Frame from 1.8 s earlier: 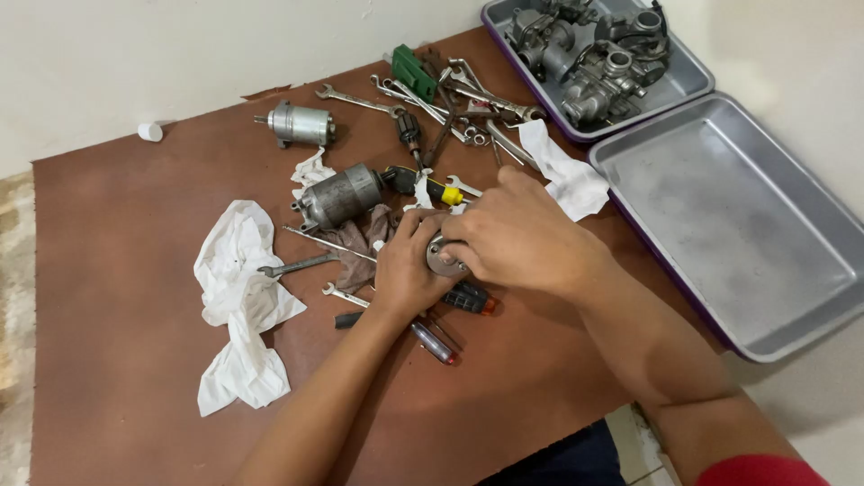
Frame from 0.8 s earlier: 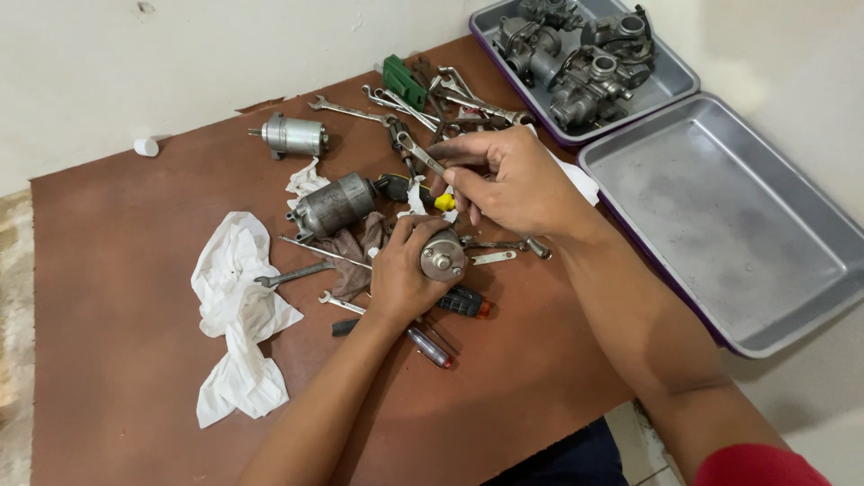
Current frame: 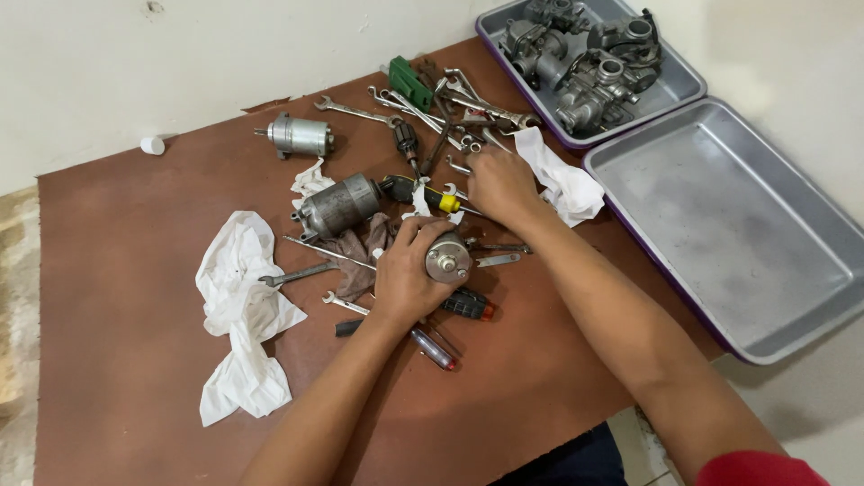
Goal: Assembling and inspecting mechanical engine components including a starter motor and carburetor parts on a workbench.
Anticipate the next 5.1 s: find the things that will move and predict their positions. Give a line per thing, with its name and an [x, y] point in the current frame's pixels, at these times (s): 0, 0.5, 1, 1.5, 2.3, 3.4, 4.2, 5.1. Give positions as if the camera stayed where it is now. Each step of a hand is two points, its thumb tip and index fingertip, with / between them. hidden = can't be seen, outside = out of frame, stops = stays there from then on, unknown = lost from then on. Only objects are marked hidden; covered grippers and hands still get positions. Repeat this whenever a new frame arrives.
offset ring wrench: [468, 173] [465, 172] [470, 181] [485, 192] stops
silver brake lever: [495, 140] [495, 140] [495, 140] [495, 144] [491, 154] [489, 146] [508, 162] [508, 162]
right hand: [476, 176]/[477, 177] [474, 181]/[474, 179] [481, 190]/[485, 184] [502, 157]/[497, 152] [515, 176]/[518, 183] [488, 183]/[478, 164] [504, 157]/[503, 129] [507, 156]/[504, 110]

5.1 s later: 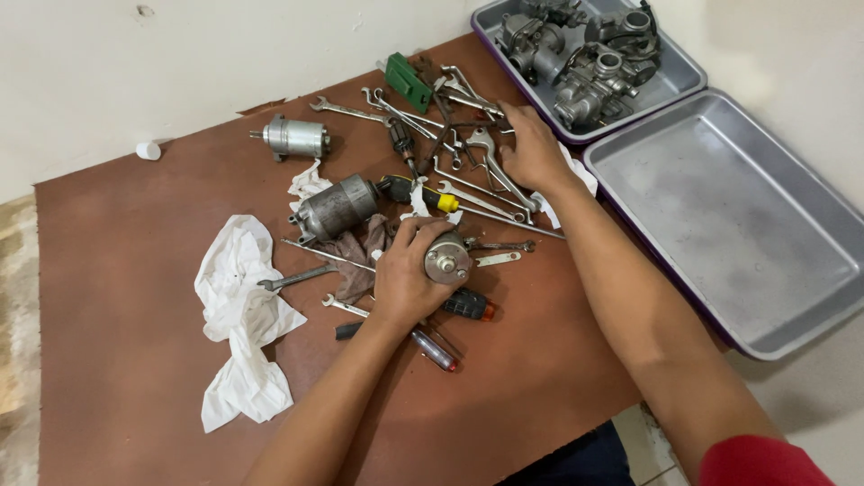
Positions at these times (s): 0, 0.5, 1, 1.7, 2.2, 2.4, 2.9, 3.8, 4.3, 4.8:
Y-shaped socket wrench: [448, 124] [456, 126] [452, 101] [446, 61] [473, 37] [475, 35] [473, 30] [471, 30] [475, 32] [495, 21]
white tissue sheet: [578, 175] [578, 175] [583, 168] [528, 153] [515, 142] stops
right hand: [504, 152]/[500, 106] [506, 143]/[511, 135] [505, 113]/[505, 103] [526, 78]/[521, 63] [537, 73]/[522, 78] [541, 69]/[532, 93] [540, 66]/[530, 89] [551, 60]/[551, 91] [549, 61]/[549, 89] [548, 67]/[528, 86]

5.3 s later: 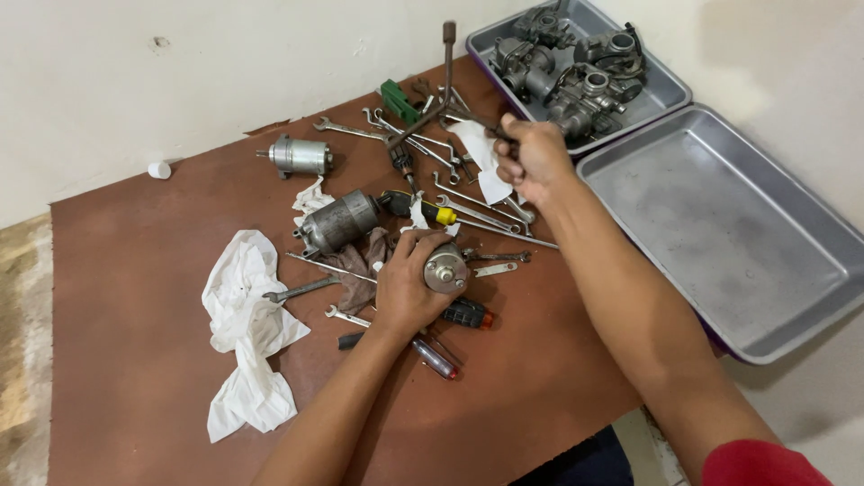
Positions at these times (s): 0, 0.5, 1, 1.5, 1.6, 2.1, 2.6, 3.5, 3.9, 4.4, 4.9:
Y-shaped socket wrench: [447, 107] [438, 134] [435, 145] [428, 161] stops
white tissue sheet: [483, 159] [483, 159] [483, 159] [483, 159] [483, 159] [522, 107] [545, 111] [509, 89] stops
right hand: [509, 115]/[506, 128] [490, 140]/[483, 156] [482, 145]/[476, 161] [471, 186]/[470, 195] [472, 194]/[469, 201] [511, 149]/[513, 118] [529, 150]/[559, 102] [530, 137]/[518, 123] [521, 188]/[532, 193] [504, 184]/[509, 171] [504, 212]/[509, 175]

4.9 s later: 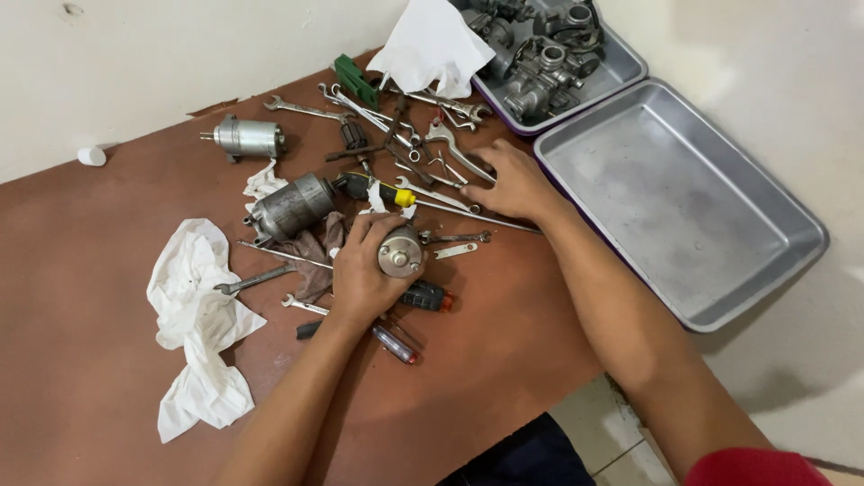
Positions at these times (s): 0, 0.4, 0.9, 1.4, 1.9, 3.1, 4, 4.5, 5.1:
silver starter motor with round end cap: [400, 254] [401, 254] [400, 254] [401, 254] [402, 252] [401, 245] [411, 249] [441, 233] [443, 215]
left hand: [424, 264]/[404, 220] [424, 265]/[406, 219] [422, 262]/[406, 221] [423, 263]/[406, 220] [424, 264]/[406, 219] [422, 259]/[385, 204] [423, 273]/[393, 208] [427, 265]/[403, 221] [419, 259]/[403, 235]
right hand: [469, 195]/[473, 157] [466, 191]/[477, 154] [463, 209]/[472, 157] [474, 195]/[475, 157] [457, 192]/[460, 165] [440, 235]/[417, 188] [423, 279]/[397, 226] [450, 262]/[429, 212] [450, 240]/[438, 191]

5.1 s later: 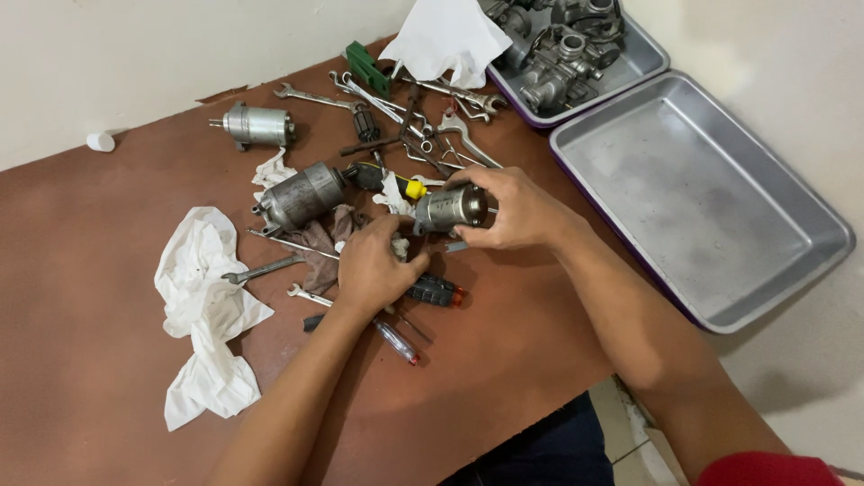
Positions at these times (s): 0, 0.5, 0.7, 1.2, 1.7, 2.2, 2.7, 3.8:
silver starter motor with round end cap: [452, 208] [452, 208] [453, 208] [483, 140] [483, 133] stops
left hand: [427, 252]/[411, 227] [424, 251]/[412, 230] [423, 249]/[411, 233] [424, 248]/[414, 235] [424, 249]/[414, 238] [423, 247]/[413, 236] [423, 248]/[412, 238] [392, 219]/[385, 197]
right hand: [459, 234]/[448, 183] [454, 235]/[447, 183] [457, 235]/[450, 183] [479, 158]/[502, 127] [481, 157]/[496, 123] [488, 142]/[505, 116] [518, 132]/[498, 127] [481, 194]/[486, 181]

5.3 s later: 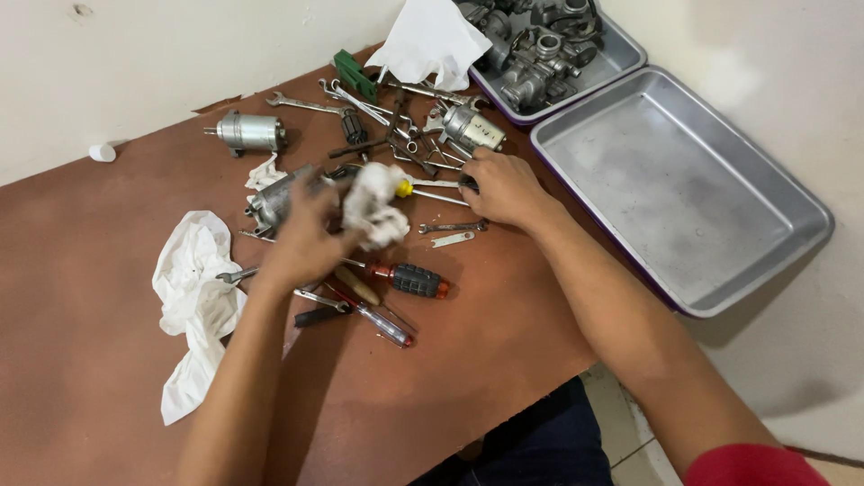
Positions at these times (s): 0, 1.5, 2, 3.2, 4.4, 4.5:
large dark gray starter motor: [277, 203] [304, 202] [300, 199] [260, 219] [300, 331] [300, 331]
crumpled stained tissue: [375, 205] [388, 220] stops
left hand: [366, 235]/[354, 181] [311, 237]/[274, 191] [313, 232]/[278, 188] [282, 248]/[234, 208] [306, 370]/[292, 304] [305, 370]/[292, 306]

